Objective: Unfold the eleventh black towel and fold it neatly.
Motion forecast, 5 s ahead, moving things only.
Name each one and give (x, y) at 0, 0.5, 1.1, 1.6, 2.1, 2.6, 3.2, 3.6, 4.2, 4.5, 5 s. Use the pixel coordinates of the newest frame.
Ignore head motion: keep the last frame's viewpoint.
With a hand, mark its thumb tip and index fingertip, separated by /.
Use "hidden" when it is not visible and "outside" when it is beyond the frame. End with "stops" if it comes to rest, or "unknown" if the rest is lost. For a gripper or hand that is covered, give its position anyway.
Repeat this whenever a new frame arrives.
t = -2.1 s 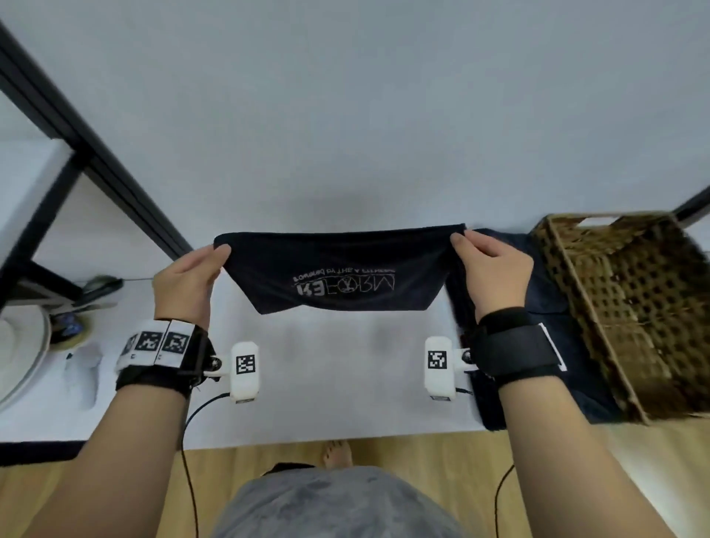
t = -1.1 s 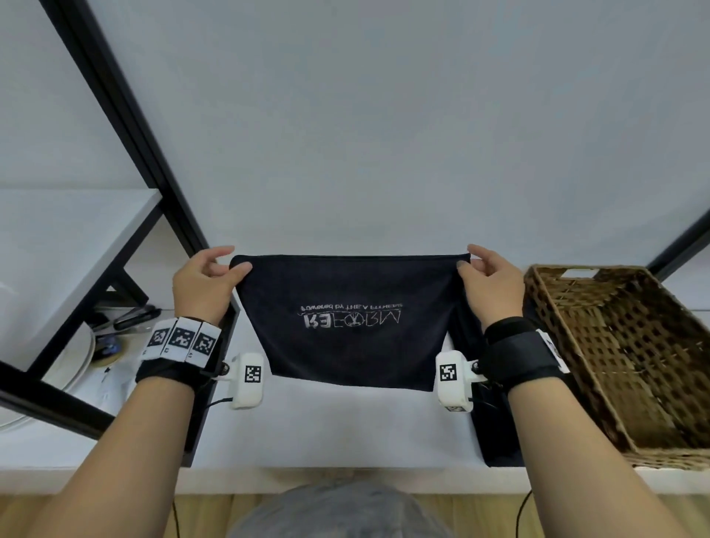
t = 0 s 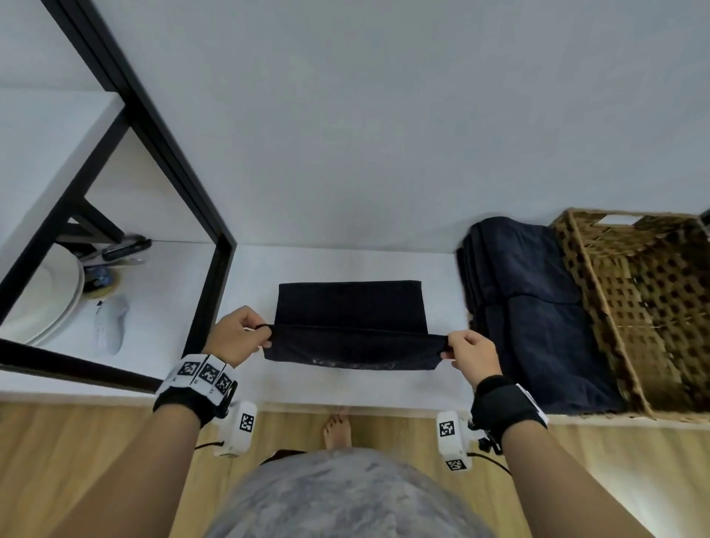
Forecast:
black towel with white logo: (353, 327) (350, 331) (351, 328) (350, 314) (350, 315) (350, 315) (340, 326) (350, 325) (363, 331) (371, 333) (369, 340)
left hand: (263, 333)/(261, 331) (272, 336)/(274, 338) (277, 318)/(281, 317) (278, 284)/(282, 281) (337, 330)/(339, 299) (302, 320)/(296, 291) (283, 333)/(271, 336) (334, 329)/(323, 294) (326, 336)/(312, 334) (347, 331)/(330, 331) (355, 334)/(344, 339)
right hand: (450, 339)/(445, 343) (429, 326)/(424, 327) (424, 310)/(418, 313) (421, 279)/(418, 279) (347, 316)/(348, 297) (388, 322)/(404, 293) (381, 350)/(387, 313) (346, 318)/(343, 318) (386, 317)/(378, 313) (400, 319)/(396, 317) (372, 329)/(382, 328)

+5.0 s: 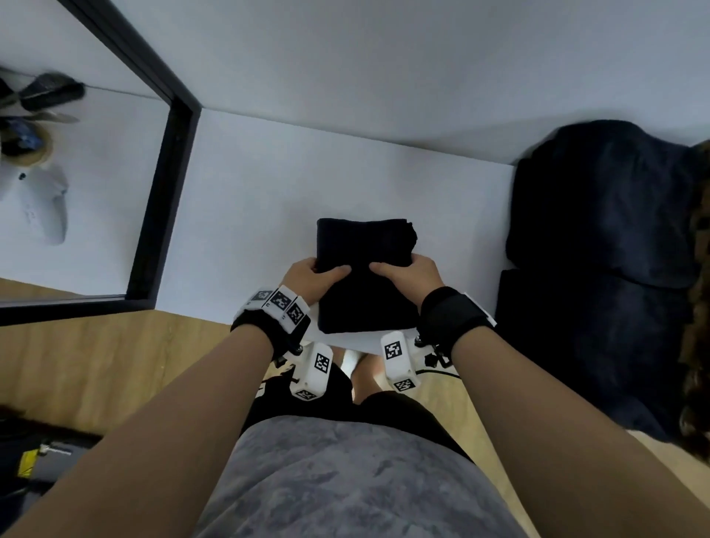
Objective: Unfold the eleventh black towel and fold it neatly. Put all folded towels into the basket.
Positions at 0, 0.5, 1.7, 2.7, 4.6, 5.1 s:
black towel with white logo: (365, 274) (503, 287) (603, 349) (558, 348) outside (700, 237)
left hand: (347, 267)/(335, 266) (475, 265)/(477, 250) (608, 333)/(559, 308) (574, 350)/(543, 338) outside/(682, 240) unknown
right hand: (370, 264)/(385, 261) (553, 281)/(588, 267) (636, 370)/(645, 326) (635, 368)/(652, 351) outside outside

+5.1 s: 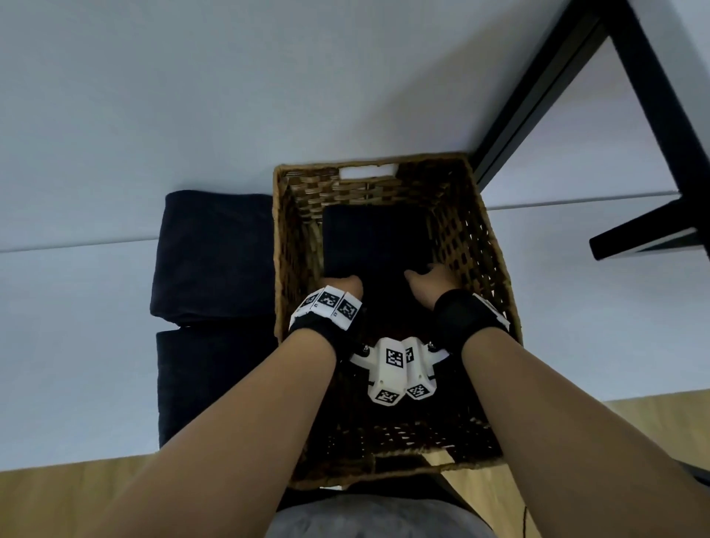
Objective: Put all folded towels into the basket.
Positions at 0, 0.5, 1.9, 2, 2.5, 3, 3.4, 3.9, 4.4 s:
black towel with white logo: (376, 251) (374, 251) (320, 280) (320, 280) (320, 280) hidden hidden hidden hidden
folded black towel bundle: (207, 372) (207, 372) (176, 387) (183, 390) (160, 390) (194, 316) (366, 247) (374, 239) (378, 234)
right hand: (409, 273)/(421, 272) (410, 268)/(414, 274) (228, 369)/(260, 356) (205, 370)/(253, 360) (151, 386)/(203, 366) (204, 297)/(248, 297) (387, 228)/(406, 229) (395, 238)/(414, 209) (381, 267)/(394, 225)

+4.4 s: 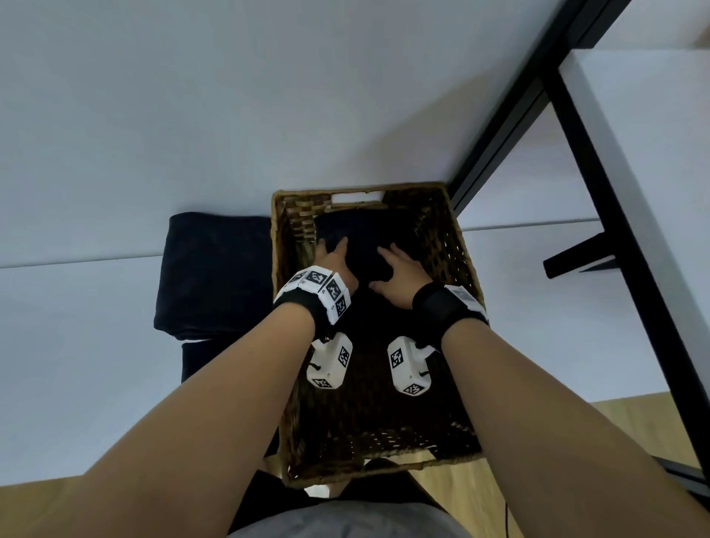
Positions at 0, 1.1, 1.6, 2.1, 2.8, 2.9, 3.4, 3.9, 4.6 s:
folded black towel bundle: (366, 253) (350, 276) (350, 276) (350, 276) hidden hidden hidden hidden hidden
folded black towel bundle: (216, 366) (223, 398) (178, 412) (147, 433) (210, 328) (272, 314) (363, 253) stops
left hand: (351, 279)/(344, 235) (212, 399)/(194, 403) (161, 416)/(155, 415) (122, 423)/(132, 419) (153, 301)/(178, 295) (223, 286)/(239, 284) (338, 246)/(310, 228) (359, 261)/(358, 220) (339, 237)/(343, 209)
right hand: (369, 283)/(380, 245) (209, 412)/(227, 395) (221, 406)/(235, 404) (142, 430)/(180, 420) (211, 323)/(277, 289) (281, 301)/(342, 269) (391, 240)/(416, 206) (368, 260)/(382, 222) (374, 234)/(375, 215)

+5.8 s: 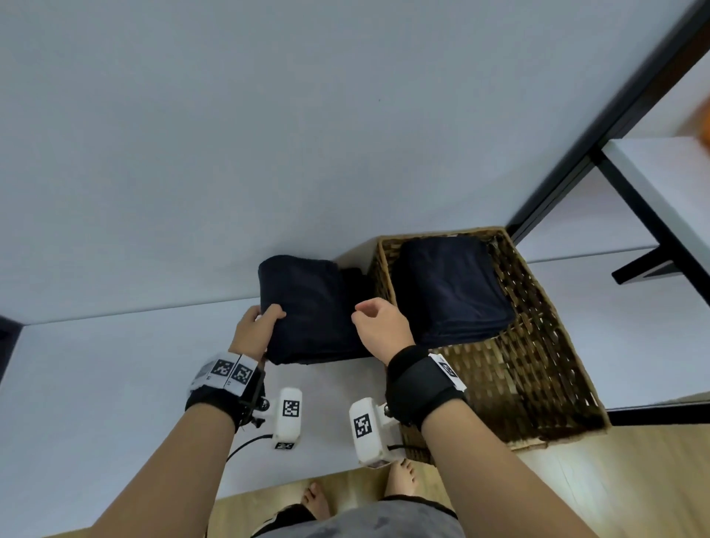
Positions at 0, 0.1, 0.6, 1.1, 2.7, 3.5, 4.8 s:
folded black towel bundle: (311, 308) (308, 313) (303, 308) (339, 301) (481, 388) (467, 381) (467, 381)
folded black towel bundle: hidden hidden hidden hidden (351, 311) (351, 311) (254, 370)
left hand: (285, 310)/(282, 313) (284, 317)/(281, 320) (279, 307)/(276, 304) (309, 301)/(320, 300) (467, 372)/(475, 373) (375, 301)/(384, 304) (237, 382)/(247, 377)
right hand: (355, 310)/(355, 305) (341, 304)/(354, 298) (305, 298)/(328, 310) (368, 266)/(386, 269) (491, 379)/(488, 383) (438, 305)/(432, 307) (278, 354)/(305, 353)

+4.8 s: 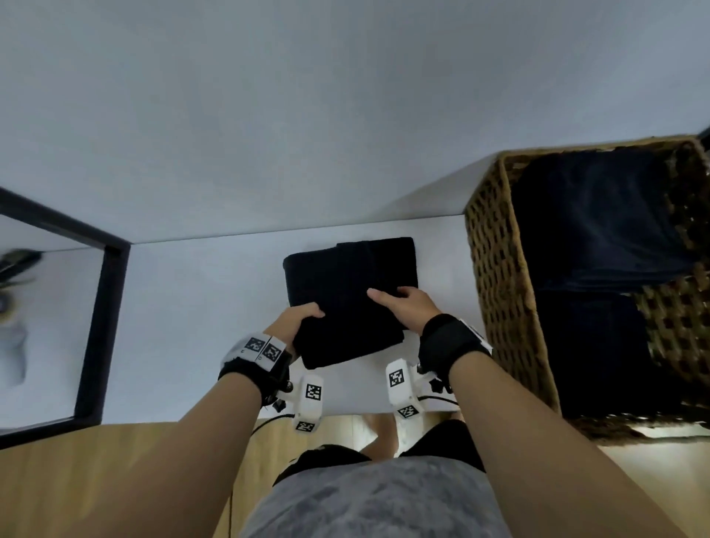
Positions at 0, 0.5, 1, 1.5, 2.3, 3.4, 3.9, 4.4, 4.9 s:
folded black towel bundle: (342, 305) (391, 252) outside (641, 349) (627, 340) (622, 347) (622, 347) (622, 347) hidden
folded black towel: (396, 263) (396, 263) (396, 263) (396, 263) (396, 263) (380, 283) (371, 291) (426, 260) (682, 372)
left hand: (326, 316)/(335, 311) (371, 227)/(386, 238) (704, 323)/(672, 333) (631, 353)/(605, 353) (631, 328)/(588, 304) (351, 281)/(344, 282) (354, 288)/(330, 285) (391, 230)/(365, 197) (678, 300)/(671, 301)
right hand: (368, 290)/(392, 290) (430, 250)/(439, 236) outside (689, 339)/(699, 344) (642, 348)/(623, 305) (419, 283)/(417, 278) (388, 297)/(408, 293) (454, 262)/(488, 218) outside/(708, 319)

